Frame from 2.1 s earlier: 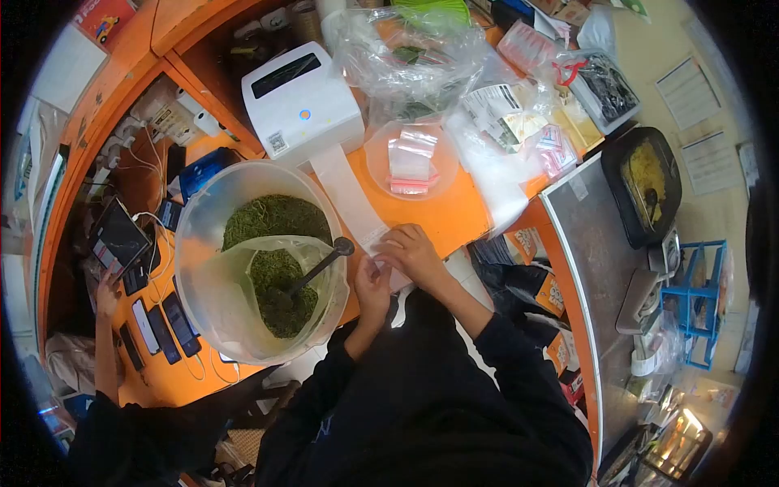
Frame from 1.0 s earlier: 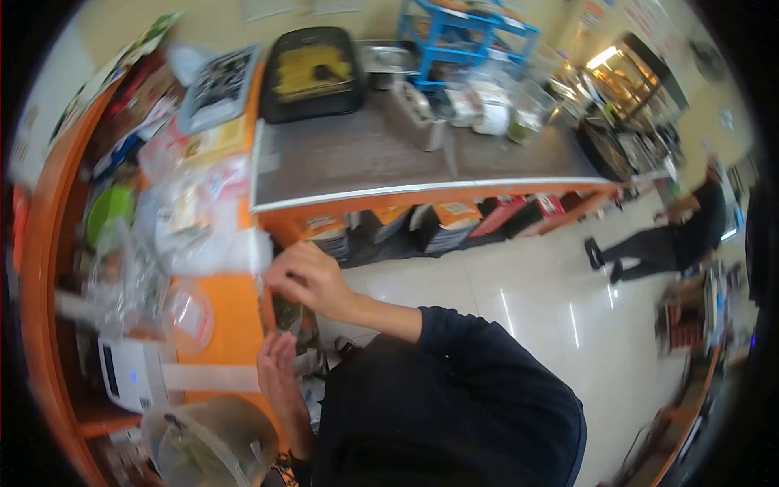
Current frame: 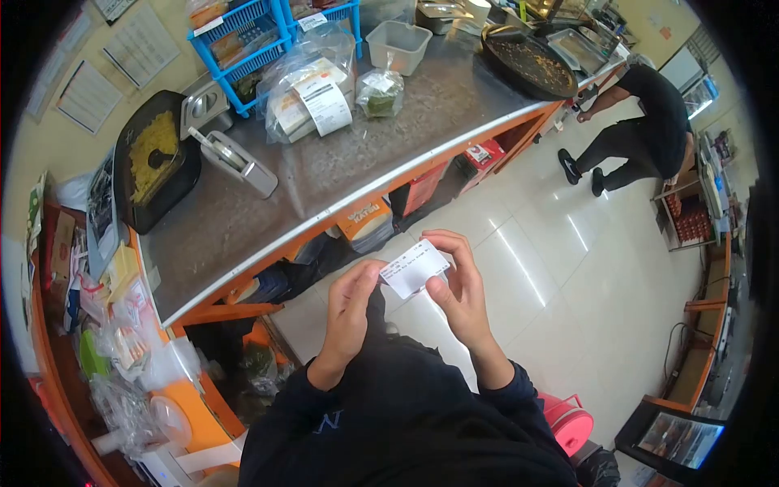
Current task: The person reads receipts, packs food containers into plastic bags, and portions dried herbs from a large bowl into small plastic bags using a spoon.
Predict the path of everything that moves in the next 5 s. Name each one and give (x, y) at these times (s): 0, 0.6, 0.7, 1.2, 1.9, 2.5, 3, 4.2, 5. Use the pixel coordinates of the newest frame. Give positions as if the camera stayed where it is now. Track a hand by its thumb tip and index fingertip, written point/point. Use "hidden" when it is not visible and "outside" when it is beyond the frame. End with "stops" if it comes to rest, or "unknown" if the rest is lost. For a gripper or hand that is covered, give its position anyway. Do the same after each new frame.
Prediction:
small white printed label: (414, 268) (388, 130) (399, 109) (431, 20) (129, 64) (101, 92) (108, 81) (124, 80) (139, 87)
thin twist tie: hidden hidden hidden hidden hidden hidden (80, 272) (101, 293) hidden
left hand: (371, 267)/(393, 274) (354, 137)/(373, 135) (361, 122)/(375, 116) (345, 116)/(337, 109) (113, 272)/(107, 274) (107, 274)/(107, 274) (85, 272)/(81, 272) (119, 278)/(116, 279) (120, 279)/(117, 280)
right hand: (423, 282)/(428, 241) (385, 128)/(400, 126) (398, 109)/(413, 104) (390, 66)/(427, 25) (122, 148)/(150, 61) (108, 162)/(116, 89) (113, 157)/(121, 81) (123, 156)/(131, 82) (127, 150)/(120, 85)

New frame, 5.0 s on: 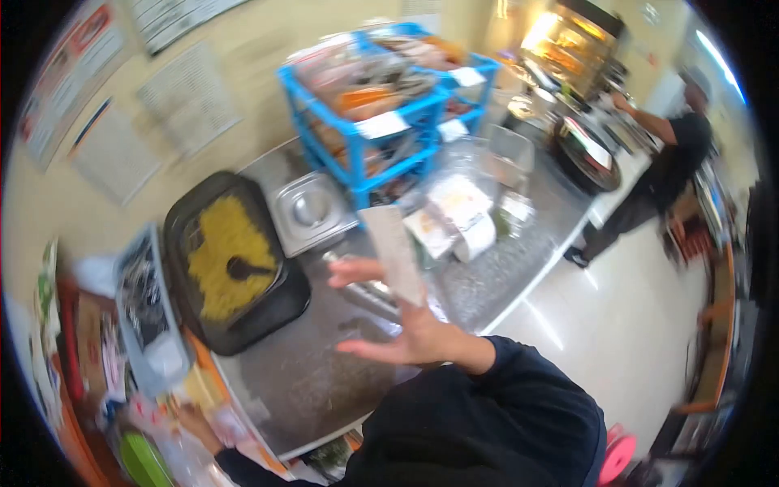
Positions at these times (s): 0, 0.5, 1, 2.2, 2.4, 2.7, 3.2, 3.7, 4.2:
small white printed label: (394, 253) (484, 240) (477, 236) (591, 195) (591, 174) (602, 180) (598, 183) (611, 192) (619, 191)
thin twist tie: hidden hidden hidden hidden hidden (415, 302) (438, 288) stops
printed paper receipt: (477, 235) (477, 235) (477, 235) (477, 235) (477, 235) (477, 235) (477, 235) (495, 241) (506, 247)
left hand: (195, 403)/(191, 404) (182, 407)/(173, 397) (159, 416)/(152, 414) (447, 289)/(444, 289) (439, 284)/(437, 284) (407, 308)/(406, 305) (426, 286)/(424, 280) (512, 265)/(500, 255) (524, 273)/(510, 261)
right hand: (347, 342)/(383, 255) (421, 321)/(494, 243) (396, 329)/(454, 252) (586, 205)/(591, 191) (587, 194)/(590, 175) (598, 202)/(602, 184) (592, 209)/(598, 188) (601, 214)/(611, 196) (607, 210)/(617, 192)

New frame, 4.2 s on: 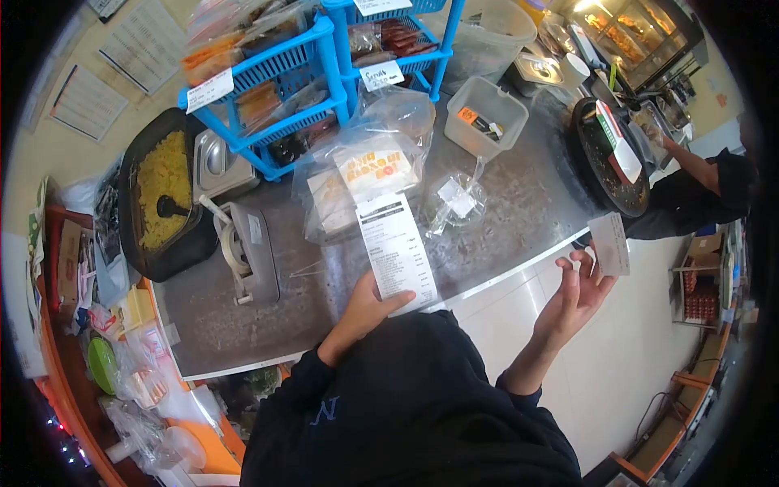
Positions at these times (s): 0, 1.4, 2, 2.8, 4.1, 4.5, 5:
small white printed label: (610, 243) (432, 266) (431, 277) (433, 276) (435, 280) (432, 276) (578, 203)
left hand: (413, 294)/(407, 269) (417, 298)/(405, 257) (418, 303)/(410, 261) (418, 297)/(410, 258) (416, 301)/(406, 260) (415, 299)/(406, 260) (408, 291)/(384, 243)
right hand: (571, 266)/(608, 242) (415, 282)/(421, 225) (421, 285)/(428, 235) (420, 287)/(424, 239) (421, 298)/(426, 253) (422, 300)/(425, 261) (543, 251)/(583, 222)

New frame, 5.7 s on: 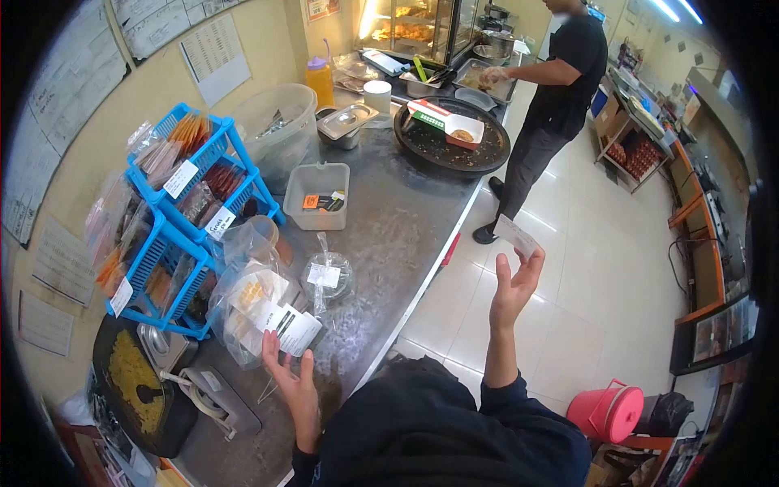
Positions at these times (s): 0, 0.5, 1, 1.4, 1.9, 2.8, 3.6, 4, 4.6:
small white printed label: (516, 236) (496, 236) (486, 229) (488, 228) (500, 227) (508, 137) (441, 236) (456, 185) (423, 190)
paper fried chicken box: (448, 124) (448, 124) (448, 124) (448, 124) (448, 124) (414, 170) (415, 249) (418, 240) (398, 251)
left hand: (307, 353)/(268, 332) (292, 362)/(255, 342) (283, 359)/(249, 340) (287, 358)/(252, 338) (306, 356)/(279, 329) (391, 179)/(375, 186) (419, 248)/(415, 238) (426, 233)/(409, 236) (374, 225)/(380, 234)
right hand: (498, 255)/(521, 237) (479, 258)/(503, 238) (467, 252)/(493, 230) (468, 250)/(494, 228) (478, 249)/(508, 227) (481, 161)/(507, 137) (442, 269)/(433, 228) (446, 233)/(462, 185) (404, 213)/(427, 194)

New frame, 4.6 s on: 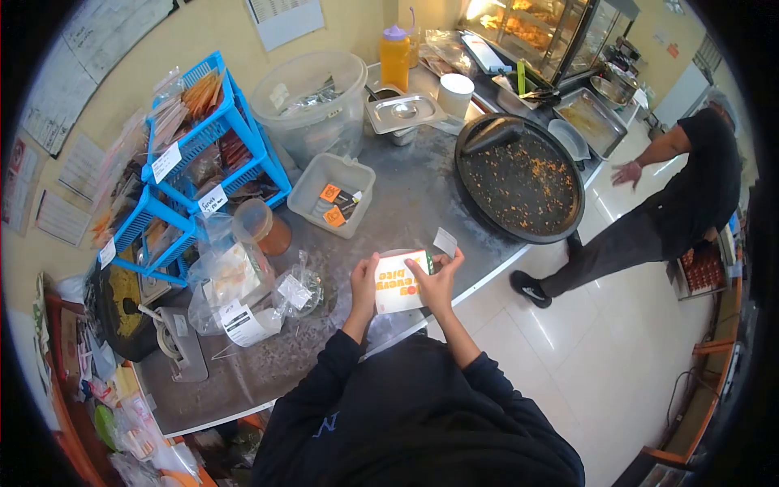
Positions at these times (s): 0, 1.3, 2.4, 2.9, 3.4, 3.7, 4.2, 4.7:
small white printed label: (446, 241) (427, 287) hidden hidden hidden hidden hidden hidden
clear plastic bag of food boxes: (229, 281) (229, 281) (234, 280) (197, 305) (187, 305) (188, 304) (208, 308) (249, 289)
paper fried chicken box: (400, 281) (395, 310) (283, 276) (143, 319) (143, 318) (190, 312) (169, 318) (144, 325)
left hand: (375, 255)/(378, 267) (410, 320)/(400, 287) (203, 300)/(192, 296) (129, 322)/(128, 303) (113, 320)/(109, 301) (119, 329)/(110, 315) (141, 312)/(130, 305) (206, 302)/(208, 297)
right hand: (410, 261)/(450, 245) (432, 301)/(428, 277) (318, 278)/(325, 246) (170, 311)/(153, 289) (171, 309)/(149, 298) (199, 310)/(190, 299) (152, 327)/(150, 306) (160, 296)/(143, 265)

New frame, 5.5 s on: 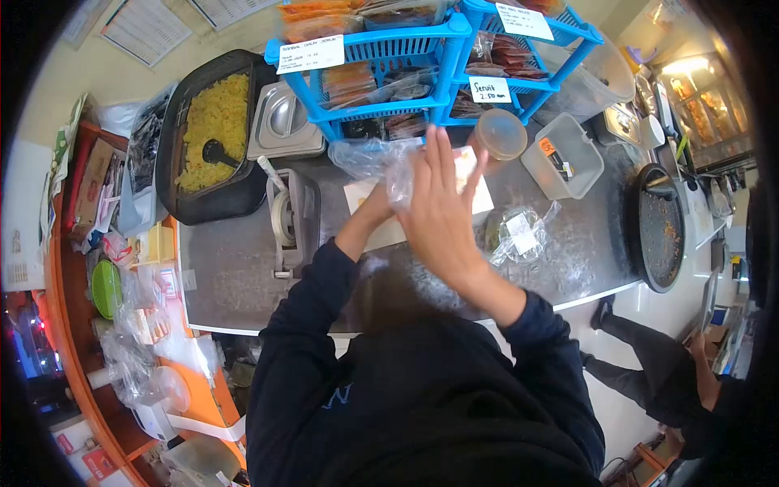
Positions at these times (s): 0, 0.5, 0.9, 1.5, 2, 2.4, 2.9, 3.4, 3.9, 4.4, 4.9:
thin twist tie: hidden hidden hidden (364, 260) (401, 259) (427, 202) (417, 199) (408, 196) (400, 193) (401, 198) (416, 179)
left hand: (430, 164)/(448, 156) (414, 139)/(405, 169) (411, 126)/(402, 157) (414, 134)/(404, 166) (421, 147)/(410, 175) (424, 152)/(415, 173) (450, 205)/(425, 178) (412, 203)/(408, 193) (401, 188)/(392, 181) (401, 193)/(391, 182) (420, 200)/(412, 187)
right hand: (411, 196)/(413, 158) (354, 261)/(353, 260) (354, 258)/(352, 250) (377, 266)/(372, 261) (418, 274)/(410, 258) (439, 214)/(442, 210) (415, 197)/(422, 203) (414, 200)/(421, 197) (409, 200)/(414, 199) (409, 202)/(415, 200) (420, 184)/(419, 192)

